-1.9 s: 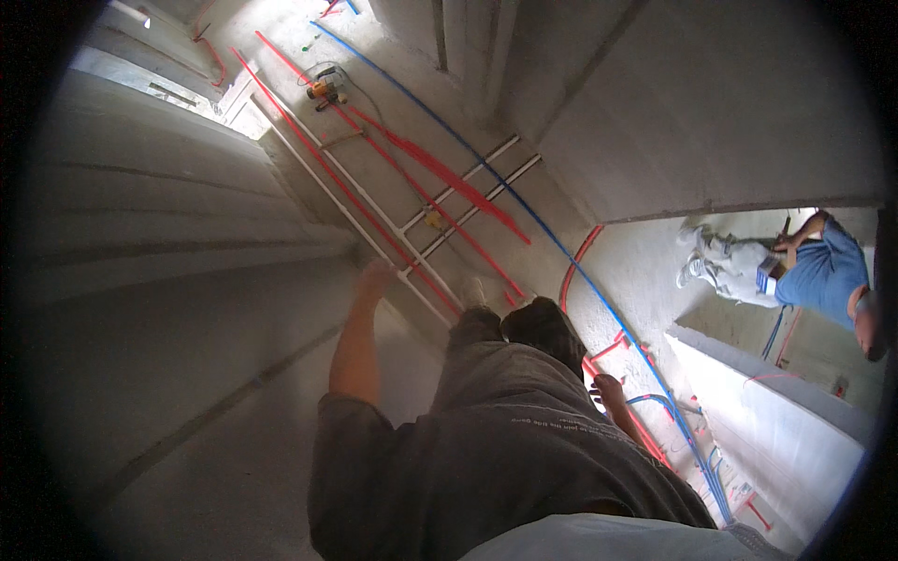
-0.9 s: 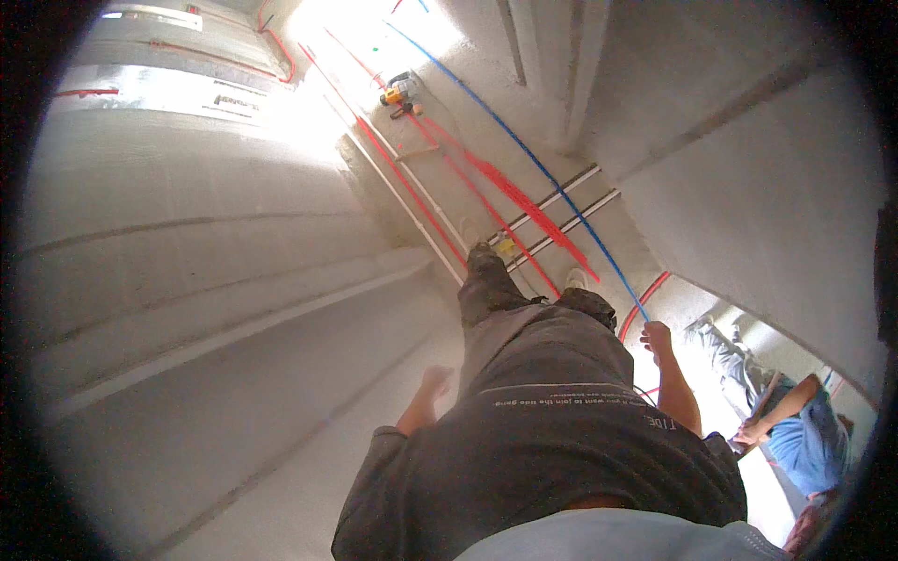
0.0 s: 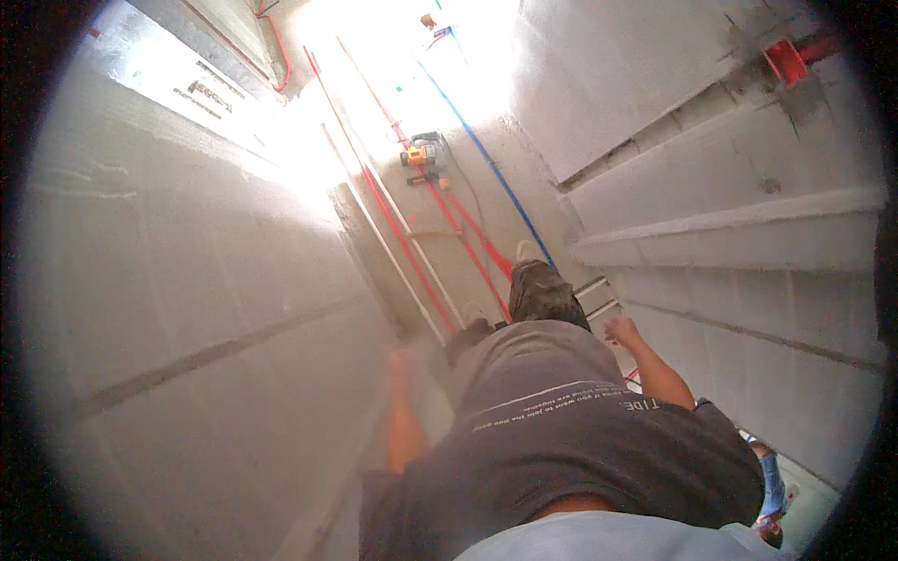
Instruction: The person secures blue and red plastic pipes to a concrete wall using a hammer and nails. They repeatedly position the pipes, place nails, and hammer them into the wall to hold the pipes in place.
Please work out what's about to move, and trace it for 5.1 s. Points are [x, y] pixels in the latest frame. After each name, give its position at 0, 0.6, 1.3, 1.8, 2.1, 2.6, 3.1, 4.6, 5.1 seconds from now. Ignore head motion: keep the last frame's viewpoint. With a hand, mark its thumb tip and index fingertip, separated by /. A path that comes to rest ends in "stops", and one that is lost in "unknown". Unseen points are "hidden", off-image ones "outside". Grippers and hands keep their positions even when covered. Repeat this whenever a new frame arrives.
orange and grey rotary hammer drill: [424, 156] [424, 156] [424, 156] [424, 156] [424, 156] [424, 156] [432, 156] [404, 134] [460, 149]
left hand: [412, 348]/[412, 353] [447, 324]/[450, 330] [422, 136]/[422, 144] [435, 106]/[441, 109] [488, 59]/[493, 60] [470, 61]/[473, 62] [449, 73]/[455, 79] [431, 100]/[432, 104] [472, 126]/[469, 129]
right hand: [607, 324]/[607, 326] [568, 163]/[574, 169] [479, 38]/[482, 42] [423, 14]/[428, 16] [368, 37]/[372, 38] [410, 100]/[407, 104] [426, 149]/[427, 161] [398, 117]/[397, 126] [448, 129]/[453, 135]

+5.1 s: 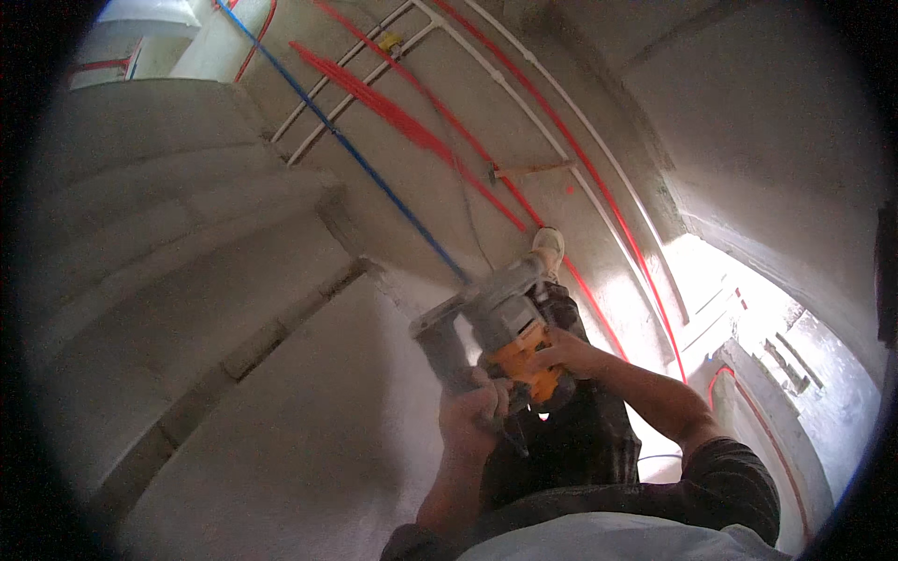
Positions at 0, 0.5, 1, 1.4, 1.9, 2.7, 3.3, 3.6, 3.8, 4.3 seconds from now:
orange and grey rotary hammer drill: [502, 334] [375, 317] [332, 325] [342, 287] [334, 231] [327, 239] [549, 108] [542, 110] [515, 121] [467, 124]
wooden-handled hammer: [529, 171] [529, 171] [514, 180] [442, 142] [443, 20] outside outside outside outside outside
grey power cord with yellow socket: [389, 43] [389, 43] [375, 44] [362, 45] [344, 46] outside [443, 9] outside outside outside
left hand: [478, 395]/[484, 387] [383, 398]/[382, 392] [343, 377]/[344, 378] [349, 339]/[346, 339] [360, 271]/[356, 263] [387, 243]/[365, 241] [589, 97]/[590, 87] [578, 91]/[579, 85] [552, 90]/[557, 90] [532, 89]/[524, 103]
right hand: [529, 366]/[520, 346] [520, 201]/[521, 189] [504, 184]/[506, 179] [425, 135]/[433, 136] [423, 4]/[423, 5] outside outside outside outside outside

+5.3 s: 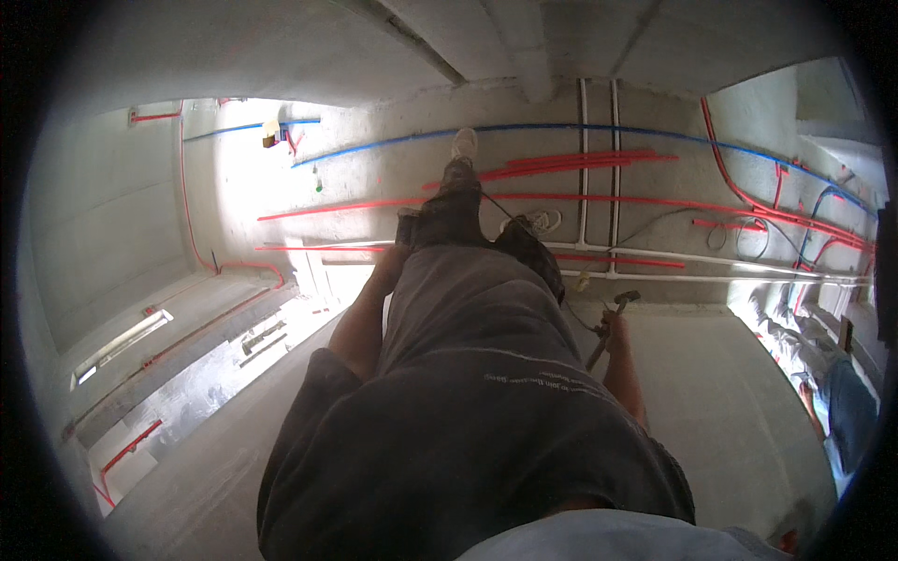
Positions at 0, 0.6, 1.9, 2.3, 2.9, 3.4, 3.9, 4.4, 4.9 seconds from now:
orange and grey rotary hammer drill: [407, 229] [407, 233] [409, 165] [437, 160] [538, 145] [659, 128] [710, 116] hidden hidden
wooden-handled hammer: [612, 323] [590, 339] [590, 335] [557, 332] [710, 351] [768, 373] [793, 376] [852, 381] hidden
grey power cord with yellow socket: [581, 283] [580, 277] [606, 290] [584, 293] [716, 303] [799, 316] [806, 326] [863, 339] hidden
left hand: [413, 259]/[413, 259] [405, 258]/[407, 256] [407, 183]/[398, 194] [428, 172]/[417, 176] [520, 153]/[514, 152] [650, 132]/[636, 129] [693, 118]/[689, 117] [741, 101]/[732, 94] [807, 119]/[799, 113]
right hand: [605, 311]/[604, 316] [586, 329]/[584, 331] [597, 319]/[593, 321] [568, 317]/[565, 317] [724, 333]/[721, 330] [784, 360]/[778, 358] [806, 367]/[800, 364] [862, 370]/[858, 367] unknown

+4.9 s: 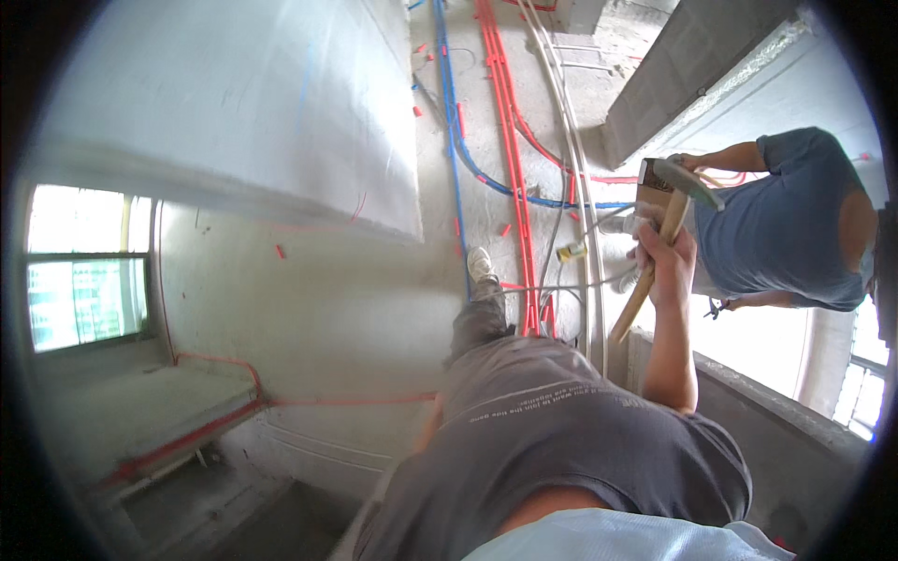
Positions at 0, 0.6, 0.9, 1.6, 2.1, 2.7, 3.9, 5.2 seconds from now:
orange and grey rotary hammer drill: hidden [410, 202] [398, 97] outside outside hidden outside outside
wooden-handled hammer: [662, 245] outside outside outside outside outside outside outside
grey power cord with yellow socket: [570, 252] [573, 18] outside outside hidden hidden outside outside
left hand: [451, 394]/[449, 397] [419, 225]/[416, 231] [415, 111]/[412, 118] [428, 2]/[426, 7] outside outside outside outside
right hand: [648, 220]/[645, 206] outside outside outside outside outside outside outside

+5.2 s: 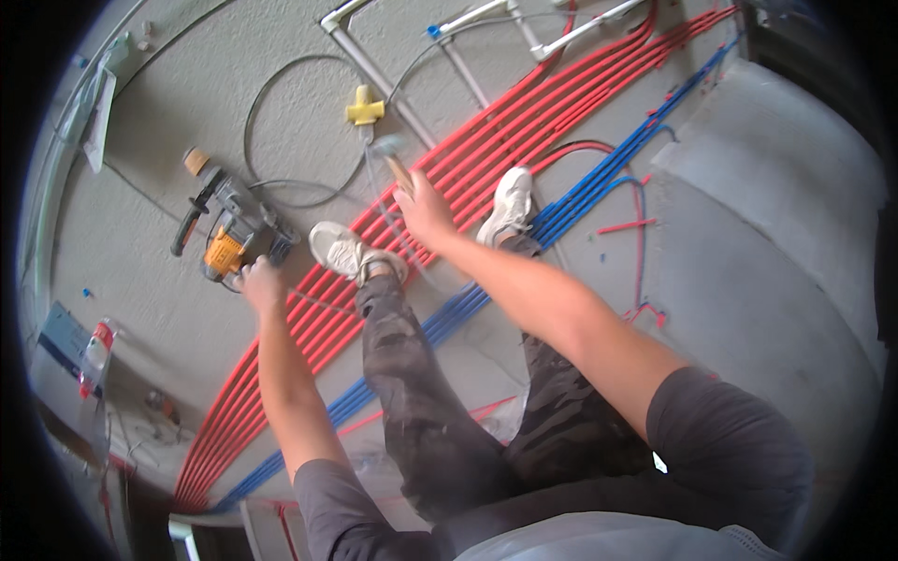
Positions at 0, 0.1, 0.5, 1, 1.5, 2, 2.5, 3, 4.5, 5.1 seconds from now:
wooden-handled hammer: [406, 180] [377, 164] [268, 190] [268, 190] hidden hidden hidden hidden hidden hidden
left hand: [276, 269]/[273, 264] [292, 271]/[287, 270] [360, 419]/[353, 425] [502, 352]/[488, 341] [722, 32]/[718, 35] [778, 11]/[776, 11] [774, 20]/[771, 18] unknown
right hand: [401, 191]/[409, 174] [387, 181]/[389, 157] [551, 281]/[543, 269] [685, 320]/[685, 316] [722, 284]/[716, 288] [763, 212]/[761, 219] [792, 150]/[791, 150] [793, 109]/[794, 111] [793, 59]/[793, 60] [801, 43]/[800, 43]

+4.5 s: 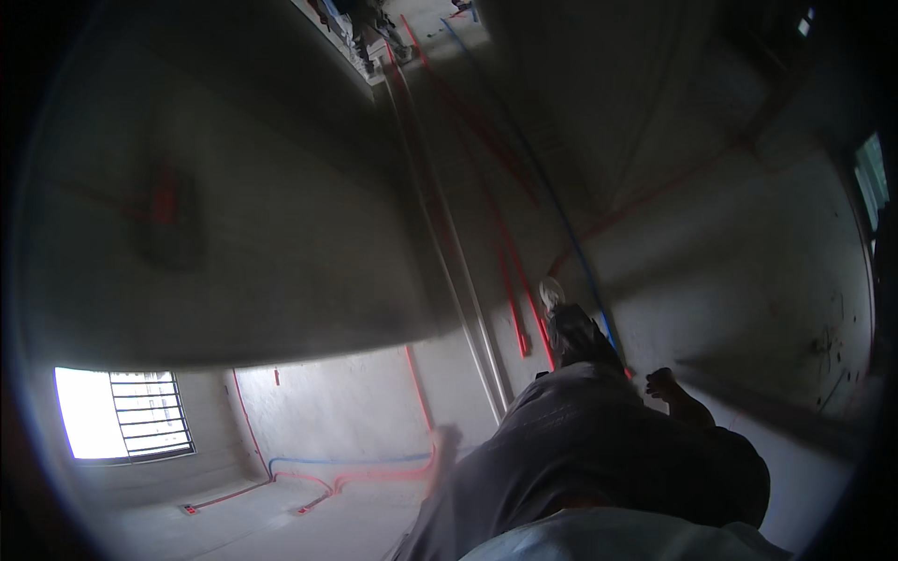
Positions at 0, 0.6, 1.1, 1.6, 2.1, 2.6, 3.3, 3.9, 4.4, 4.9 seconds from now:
red pipe cutter: hidden [450, 11] [450, 11] [450, 11] [450, 11] [450, 11] [449, 12] [466, 9] [467, 4] outside
small open cardboard box of nails: hidden [451, 2] [451, 2] [451, 2] [451, 2] hidden hidden [460, 6] [448, 2] outside
small green nail strips: hidden [424, 38] [424, 38] [424, 38] [424, 38] [424, 38] [437, 30] [459, 9] [446, 5] outside
left hand: [454, 424]/[455, 428] [427, 253]/[430, 255] [364, 128]/[366, 130] [389, 58]/[390, 60] [401, 22]/[401, 23] [429, 37]/[427, 38] [440, 30]/[439, 31] [453, 10]/[453, 12] [441, 7]/[441, 8] outside
right hand: [644, 375]/[646, 380] [519, 118]/[521, 117] [537, 117]/[537, 122] [469, 8]/[473, 11] outside [455, 12]/[459, 14] [456, 17]/[459, 18] [466, 14]/[468, 15] [467, 11]/[470, 12] outside

